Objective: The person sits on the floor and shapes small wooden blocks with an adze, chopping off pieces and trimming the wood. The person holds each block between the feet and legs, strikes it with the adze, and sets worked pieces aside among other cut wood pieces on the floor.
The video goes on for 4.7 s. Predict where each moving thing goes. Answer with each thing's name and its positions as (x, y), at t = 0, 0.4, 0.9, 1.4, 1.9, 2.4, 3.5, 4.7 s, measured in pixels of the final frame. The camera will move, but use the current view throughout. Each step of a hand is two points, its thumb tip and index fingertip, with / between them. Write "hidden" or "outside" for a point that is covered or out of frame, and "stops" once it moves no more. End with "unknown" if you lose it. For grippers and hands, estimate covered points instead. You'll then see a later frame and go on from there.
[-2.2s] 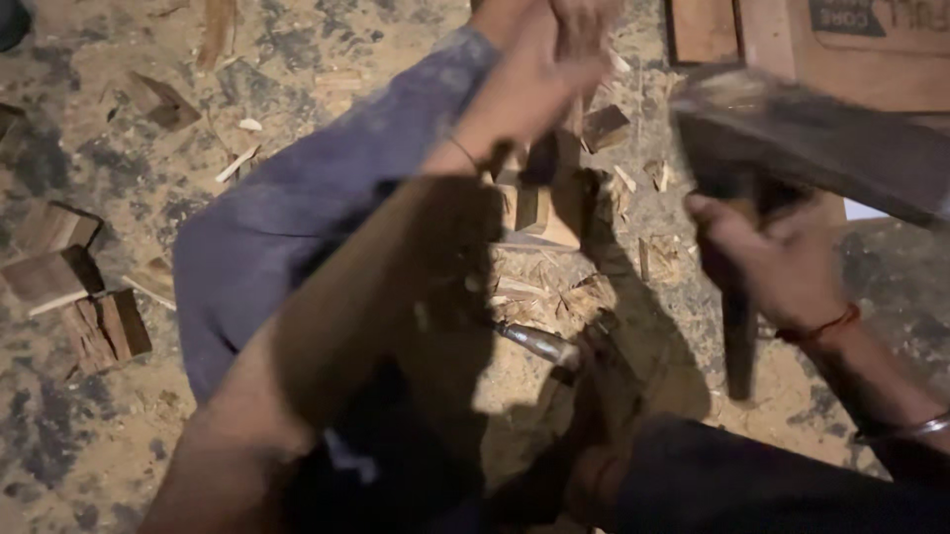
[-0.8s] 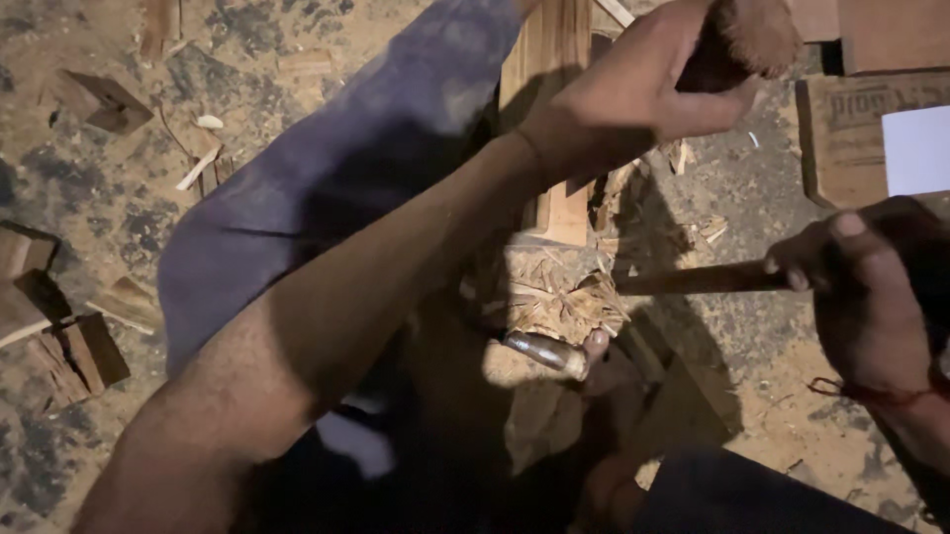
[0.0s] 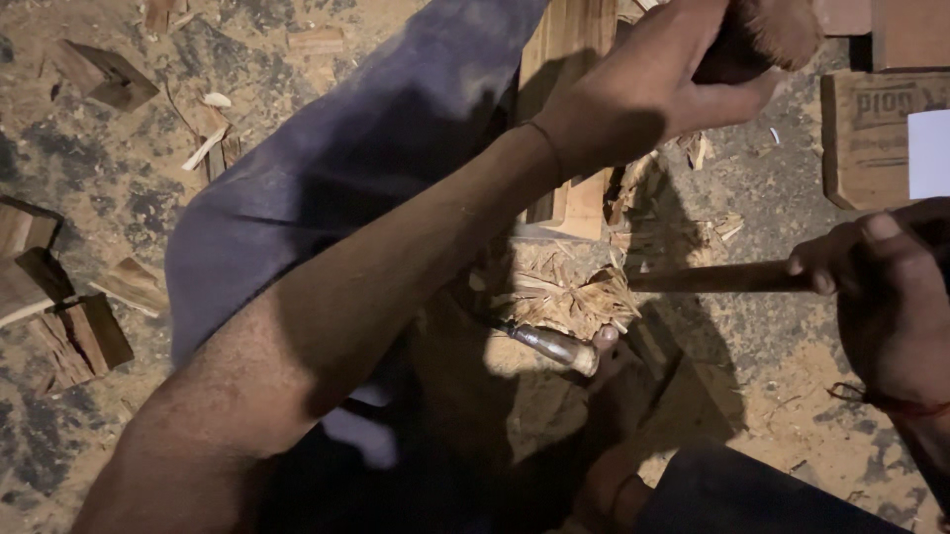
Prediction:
adze with wooden handle: (853, 270) (855, 269) (855, 269) (860, 264) (899, 231) (900, 84) (896, 236) (917, 233)
wide chisel with round wooden handle: (745, 44) (754, 40) (752, 50) (757, 60) (708, 35) (669, 44) outside (674, 47)
left hand: (769, 92)/(765, 20) (782, 89)/(793, 18) (771, 97)/(774, 39) (786, 106)/(784, 11) (726, 94)/(727, 25) (694, 93)/(682, 62) (738, 36)/outside (726, 93)/(710, 23)
right hand: (876, 219)/(842, 276) (880, 221)/(857, 282) (876, 218)/(858, 284) (879, 214)/(849, 279) (870, 177)/(850, 204) (817, 106)/(825, 135) (828, 187)/(805, 237) (822, 191)/(792, 232)

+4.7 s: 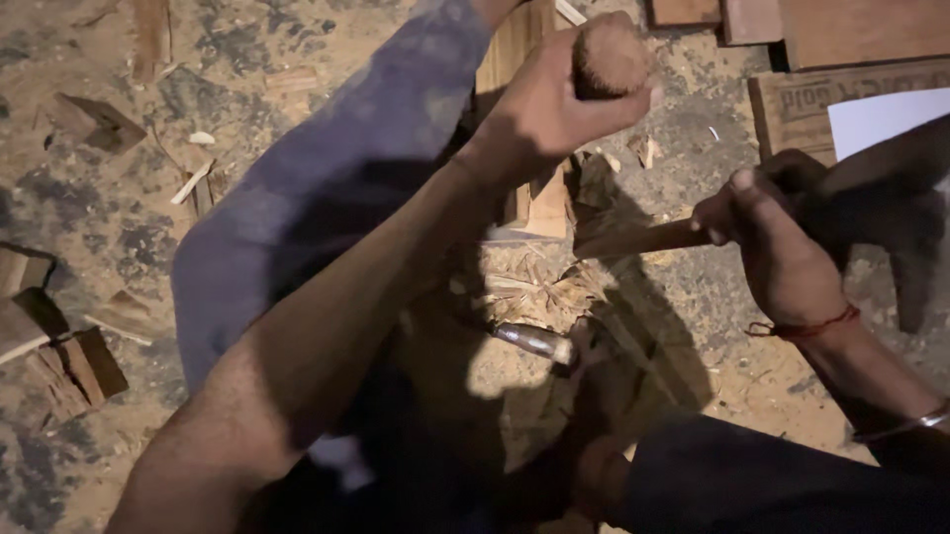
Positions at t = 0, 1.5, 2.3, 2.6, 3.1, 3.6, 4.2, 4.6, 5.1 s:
adze with wooden handle: (831, 208) (812, 209) (816, 205) (817, 205) (821, 150) (825, 108) (746, 34) (702, 119) (763, 110)
wide chisel with round wooden handle: (603, 67) (611, 82) (618, 73) (618, 74) (606, 67) (580, 77) (556, 94) (543, 108) (575, 87)
left hand: (650, 102)/(631, 44) (652, 126)/(641, 73) (663, 114)/(648, 67) (658, 116)/(639, 59) (644, 107)/(633, 69) (606, 116)/(589, 66) (571, 125)/(575, 113) (575, 113)/(547, 59) (591, 123)/(592, 118)
right hand: (749, 180)/(731, 219) (740, 174)/(723, 224) (745, 172)/(727, 219) (749, 174)/(730, 221) (753, 166)/(745, 139) (729, 108)/(754, 89) (678, 134)/(687, 129) (663, 178)/(680, 202) (697, 172)/(734, 225)

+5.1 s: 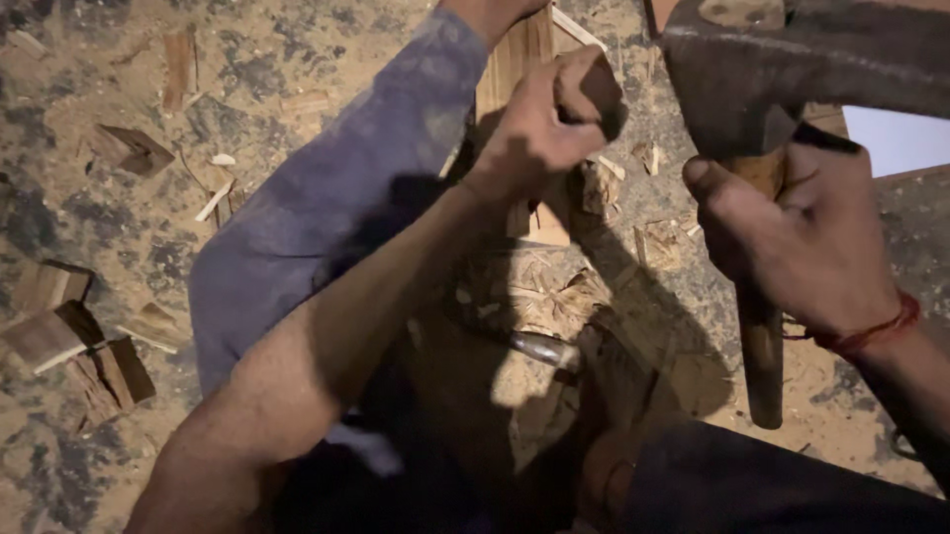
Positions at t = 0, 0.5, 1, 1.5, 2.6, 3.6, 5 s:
adze with wooden handle: (764, 111) (766, 126) (719, 104) (656, 104) (770, 105) (662, 119) (667, 118)
wide chisel with round wooden handle: (579, 96) (582, 96) (589, 105) (553, 119) (610, 99) (544, 135) (534, 145)
left hand: (597, 132)/(597, 126) (597, 122)/(596, 124) (624, 140)/(606, 86) (595, 134)/(590, 116) (637, 135)/(605, 75) (563, 158)/(570, 160) (574, 169)/(564, 147)
right hand: (700, 176)/(742, 228) (706, 190)/(747, 239) (688, 179)/(716, 205) (667, 165)/(688, 163) (713, 169)/(766, 229) (647, 190)/(660, 176) (681, 187)/(656, 148)

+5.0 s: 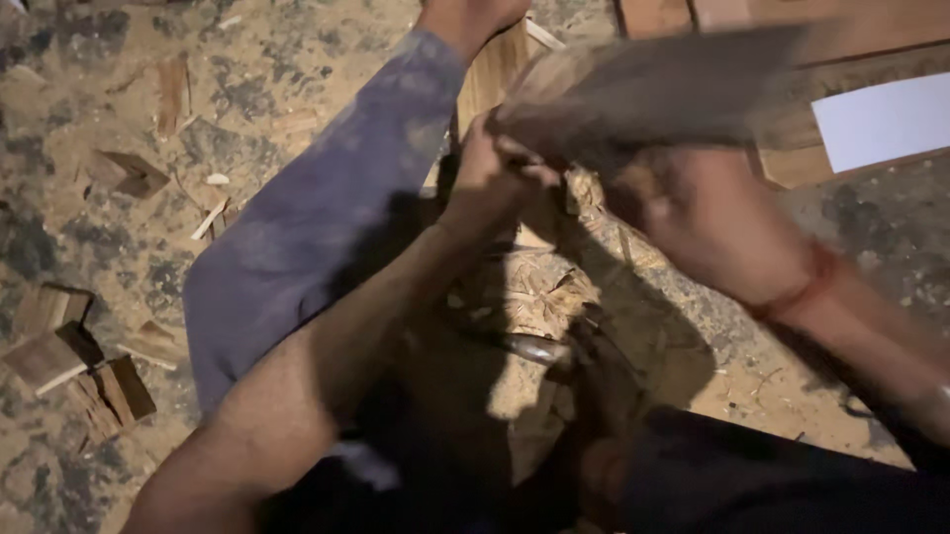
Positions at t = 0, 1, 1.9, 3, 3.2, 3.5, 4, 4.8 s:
adze with wooden handle: (638, 119) (577, 134) (722, 209) (819, 260) (811, 257) (816, 240) (820, 233) (823, 232)
wide chisel with round wooden handle: (517, 151) hidden (452, 155) (484, 57) (516, 54) (541, 74) (545, 83) (550, 84)
left hand: (556, 173)/(546, 152) (530, 173)/(537, 146) (482, 139)/(476, 146) (529, 9)/(501, 29) outside/(552, 17) (599, 28)/(585, 48) (602, 57)/(576, 76) (607, 71)/(582, 74)
right hand: (656, 184)/(629, 148) (640, 223)/(612, 210) (673, 213)/(646, 212) (710, 242)/(714, 258) (697, 232)/(696, 256) (708, 225)/(709, 260) (708, 216)/(705, 246) (709, 221)/(707, 249)

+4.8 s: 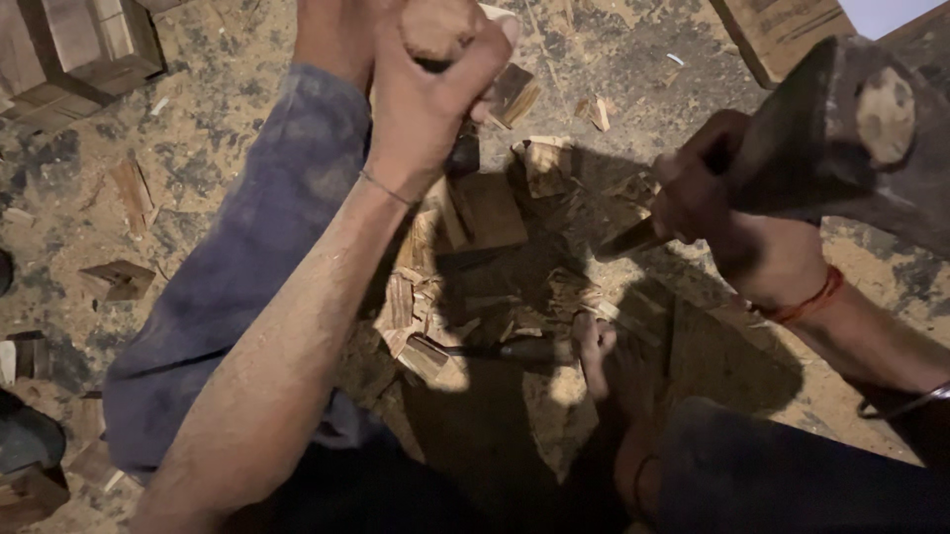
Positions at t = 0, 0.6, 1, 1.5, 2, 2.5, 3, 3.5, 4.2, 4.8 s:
adze with wooden handle: (816, 148) (509, 26) outside (413, 24) (411, 34) (486, 5) (526, 23) (529, 25) outside (442, 75)
wide chisel with round wooden handle: (450, 71) (450, 117) (445, 127) (424, 140) (408, 150) (397, 132) (381, 108) (415, 139) (377, 147) (411, 151)
left hand: (505, 36)/(484, 46) (483, 72)/(474, 82) (467, 88)/(466, 98) (434, 93)/(414, 69) (413, 115)/(388, 86) (463, 110)/(438, 73) (412, 84)/(427, 75) (432, 115)/(410, 87) (405, 128)/(369, 98) (449, 134)/(441, 116)
right hand: (674, 169)/(682, 201) (540, 115)/(584, 149) (487, 109)/(501, 78) (458, 107)/(479, 96) (451, 135)/(464, 120) (467, 132)/(448, 42) (489, 144)/(474, 96) (497, 143)/(480, 109) (454, 146)/(490, 155) (466, 177)/(462, 147)

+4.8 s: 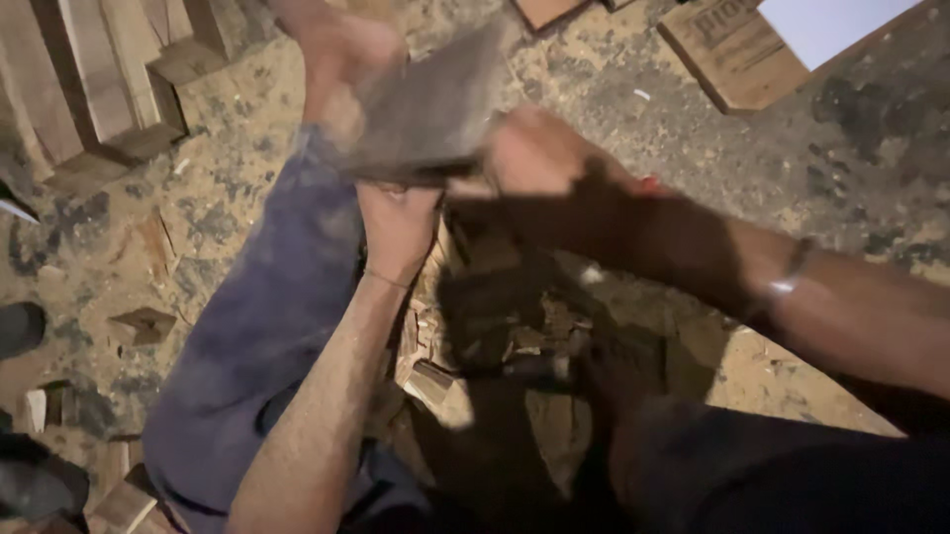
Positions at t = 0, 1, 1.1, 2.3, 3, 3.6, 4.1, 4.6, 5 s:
adze with wooden handle: (430, 126) (471, 129) (483, 115) (508, 64) (640, 137) (661, 163) (634, 174) (381, 154) (368, 78)
wide chisel with round wooden handle: (408, 193) (457, 199) (460, 197) (446, 167) (388, 139) (356, 186) (380, 201) (393, 212) (389, 203)
left hand: (442, 175)/(433, 160) (473, 178)/(439, 134) (475, 179)/(437, 130) (465, 169)/(443, 161) (409, 102)/(365, 93) (365, 147)/(337, 146) (385, 162)/(363, 164) (397, 188)/(367, 185) (414, 191)/(388, 190)
right hand: (457, 212)/(453, 186) (481, 187)/(503, 166) (490, 191)/(503, 173) (494, 169)/(511, 182) (561, 197)/(561, 215) (572, 211)/(566, 226) (561, 225)/(543, 202) (440, 212)/(444, 180) (437, 201)/(450, 180)

